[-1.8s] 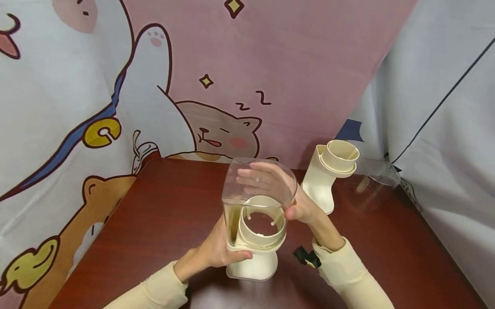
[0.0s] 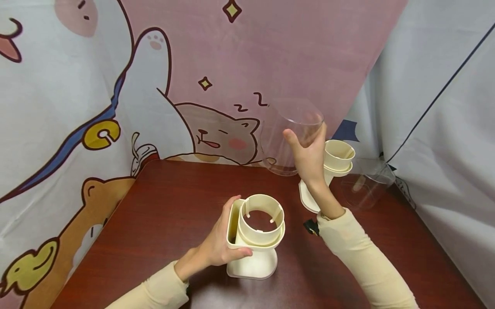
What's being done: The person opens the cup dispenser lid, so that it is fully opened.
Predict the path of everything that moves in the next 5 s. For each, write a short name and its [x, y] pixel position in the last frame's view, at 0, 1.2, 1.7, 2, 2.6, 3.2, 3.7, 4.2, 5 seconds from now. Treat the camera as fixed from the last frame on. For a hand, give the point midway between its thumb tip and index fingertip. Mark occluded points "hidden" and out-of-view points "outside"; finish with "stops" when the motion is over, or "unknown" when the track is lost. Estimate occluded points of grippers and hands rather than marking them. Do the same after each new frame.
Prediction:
clear plastic dispenser lid: [289, 137] [275, 173] stops
left hand: [250, 224] [251, 223] [250, 223] [250, 223] [250, 224] [248, 225] [244, 220] [231, 197] [231, 205]
right hand: [304, 121] [286, 155] [282, 164] [281, 165] [278, 169] [282, 175] [271, 196] [275, 202] [265, 183]

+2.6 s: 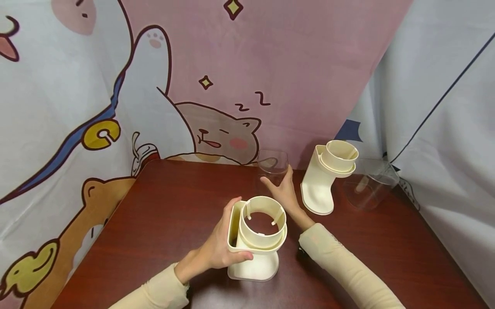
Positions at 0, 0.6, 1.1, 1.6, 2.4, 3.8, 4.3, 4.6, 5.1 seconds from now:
cream cup dispenser base: [255, 241] [257, 241] [260, 240] [252, 236] [251, 238] [232, 199] [230, 177] [229, 170] [229, 167]
left hand: [251, 226] [249, 227] [245, 222] [232, 199] [232, 206] [222, 161] [220, 143] [221, 137] [220, 133]
right hand: [279, 170] [284, 176] [272, 198] [277, 204] [267, 185] [254, 160] [250, 142] [249, 136] [248, 133]

